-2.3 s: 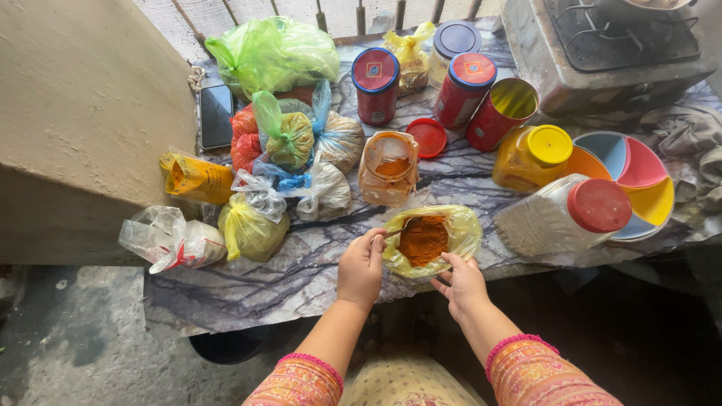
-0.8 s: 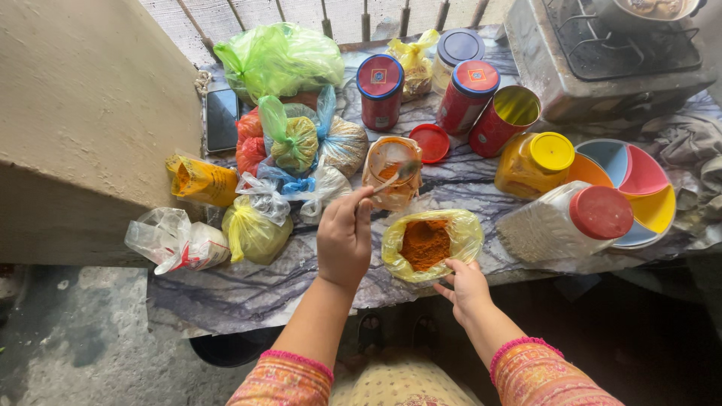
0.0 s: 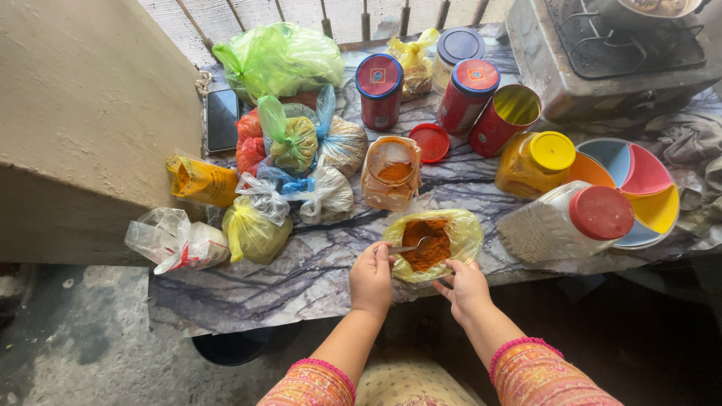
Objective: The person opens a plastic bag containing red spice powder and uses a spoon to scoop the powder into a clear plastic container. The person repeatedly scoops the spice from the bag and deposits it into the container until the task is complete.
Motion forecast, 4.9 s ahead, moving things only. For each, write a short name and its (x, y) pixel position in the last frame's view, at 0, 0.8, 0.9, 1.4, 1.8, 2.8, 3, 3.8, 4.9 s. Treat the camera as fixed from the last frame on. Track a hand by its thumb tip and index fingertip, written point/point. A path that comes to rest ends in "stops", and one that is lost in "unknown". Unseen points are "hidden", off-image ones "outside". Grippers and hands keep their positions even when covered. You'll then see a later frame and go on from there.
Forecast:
metal spoon: (404, 249) (387, 201) (376, 191) (368, 172) (383, 184) (405, 255) (401, 260) (369, 188) (404, 240)
left hand: (383, 246)/(390, 245) (337, 207)/(350, 207) (330, 199)/(342, 199) (350, 185)/(352, 175) (379, 219)/(385, 194) (391, 263)/(393, 256) (379, 259)/(384, 255) (327, 201)/(341, 196) (384, 247)/(387, 240)

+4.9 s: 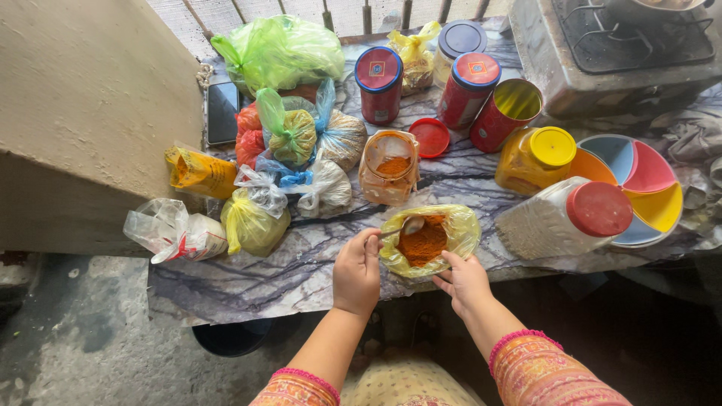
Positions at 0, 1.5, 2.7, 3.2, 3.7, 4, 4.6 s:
metal spoon: (394, 232) (355, 169) (382, 242) (381, 262) (380, 245) (367, 196) (381, 169)
left hand: (374, 238)/(377, 231) (330, 180)/(336, 171) (365, 245)/(368, 239) (352, 263)/(363, 261) (348, 249)/(360, 246) (324, 214)/(337, 207) (370, 199)/(367, 181)
right hand: (446, 253)/(449, 249) (446, 254)/(450, 248) (426, 271)/(424, 272) (435, 265)/(431, 259) (435, 267)/(431, 265) (436, 266)/(433, 264) (440, 263)/(439, 261)

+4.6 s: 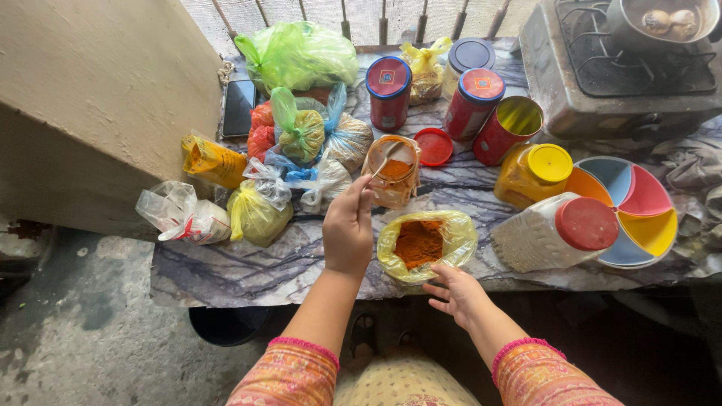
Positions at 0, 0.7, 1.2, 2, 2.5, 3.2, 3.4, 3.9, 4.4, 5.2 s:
metal spoon: (380, 167) (401, 247) (393, 252) (368, 170) (390, 193) (394, 249) (395, 256) (393, 242) (365, 175) (393, 210)
left hand: (368, 194)/(366, 178) (381, 248)/(388, 244) (362, 250)/(374, 250) (350, 185)/(354, 176) (364, 212)/(368, 199) (372, 251)/(379, 247) (370, 255)/(379, 254) (358, 243)/(369, 242) (328, 191)/(340, 184) (367, 219)/(373, 211)
right hand: (435, 266)/(434, 265) (446, 253)/(447, 252) (451, 254)/(449, 253) (449, 257)/(450, 254) (448, 258)/(449, 254) (443, 260)/(446, 256) (444, 259)/(446, 256) (446, 258)/(447, 254) (447, 256)/(450, 253) (451, 235)/(454, 232)

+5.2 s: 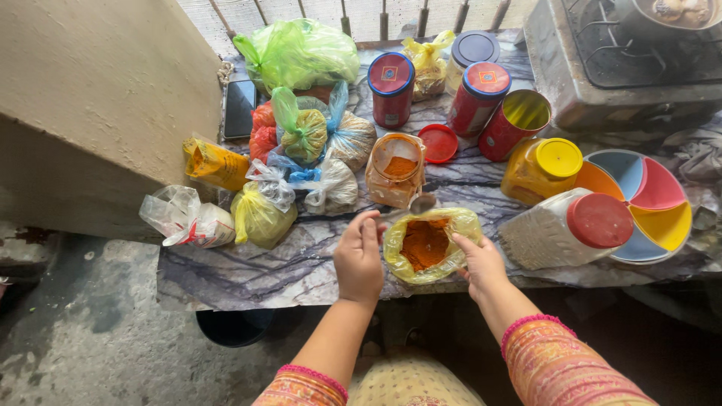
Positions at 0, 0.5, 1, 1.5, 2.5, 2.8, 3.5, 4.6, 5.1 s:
metal spoon: (398, 212) (394, 231) (390, 233) (395, 241) (368, 172) (390, 166) (393, 251) (388, 213) (377, 162)
left hand: (371, 222)/(377, 213) (381, 241)/(383, 230) (373, 243)/(379, 235) (367, 250)/(377, 244) (344, 185)/(352, 175) (377, 194)/(377, 176) (371, 255)/(379, 249) (346, 216)/(360, 213) (365, 180)/(368, 165)
right hand: (456, 234)/(460, 231) (448, 227)/(467, 221) (446, 225)/(447, 216) (451, 233)/(452, 223) (460, 236)/(461, 228) (456, 239)/(462, 230) (452, 251)/(452, 237) (459, 243)/(461, 238) (459, 241)/(462, 235)

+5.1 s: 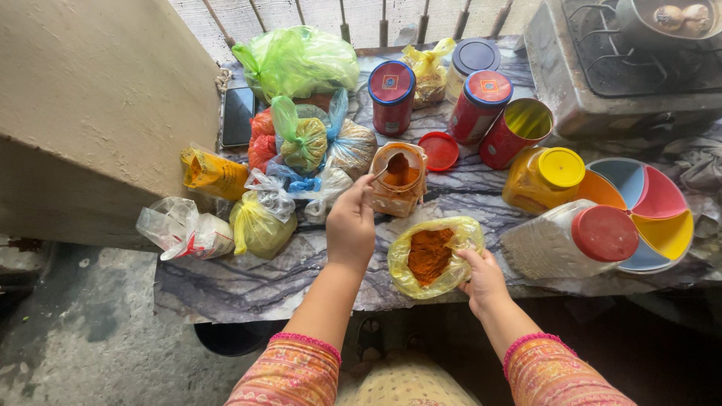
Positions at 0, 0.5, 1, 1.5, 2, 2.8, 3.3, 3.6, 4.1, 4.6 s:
metal spoon: (379, 174) (409, 224) (405, 239) (414, 247) (404, 253) (382, 207) (367, 182) (369, 182) (404, 204) (416, 257)
left hand: (367, 192)/(370, 177) (385, 240)/(389, 229) (395, 257)/(397, 244) (391, 253)/(399, 247) (370, 255)/(381, 252) (332, 209)/(348, 206) (344, 194)/(350, 183) (356, 197)/(359, 183) (373, 208)/(381, 201) (392, 252)/(395, 249)
right hand: (461, 251)/(465, 244) (457, 242)/(459, 234) (455, 240)/(463, 232) (454, 246)/(462, 234) (461, 252)/(472, 239) (457, 246)/(470, 225) (457, 251)/(465, 234) (459, 250)/(465, 235) (470, 244)/(470, 225) (469, 258)/(468, 234)

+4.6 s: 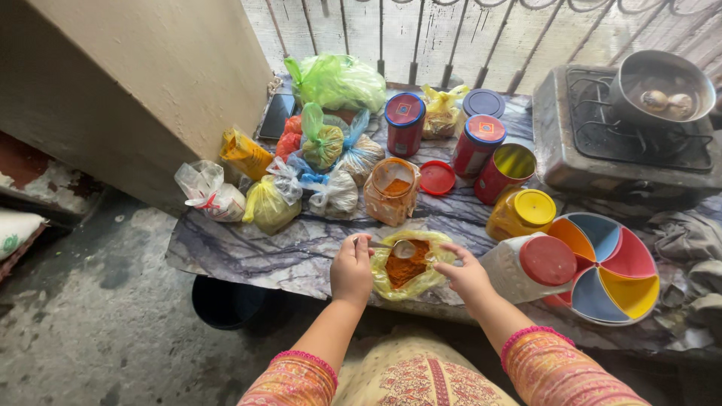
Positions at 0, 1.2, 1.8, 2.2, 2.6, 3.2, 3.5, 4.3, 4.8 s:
metal spoon: (384, 247) (377, 266) (366, 196) (366, 179) (370, 201) (372, 258) (374, 269) (372, 226) (355, 173)
left hand: (363, 237)/(368, 238) (345, 265)/(356, 265) (332, 207)/(344, 203) (354, 197)/(356, 185) (353, 206)/(360, 198) (349, 252)/(357, 251) (350, 261)/(359, 262) (339, 222)/(349, 222) (323, 179)/(333, 175)
right hand: (436, 267)/(442, 249) (437, 280)/(439, 270) (434, 277)/(440, 271) (428, 282)/(437, 276) (422, 284)/(430, 279) (405, 293)/(405, 295) (411, 291)/(408, 291) (412, 285)/(412, 288) (414, 283)/(416, 286)

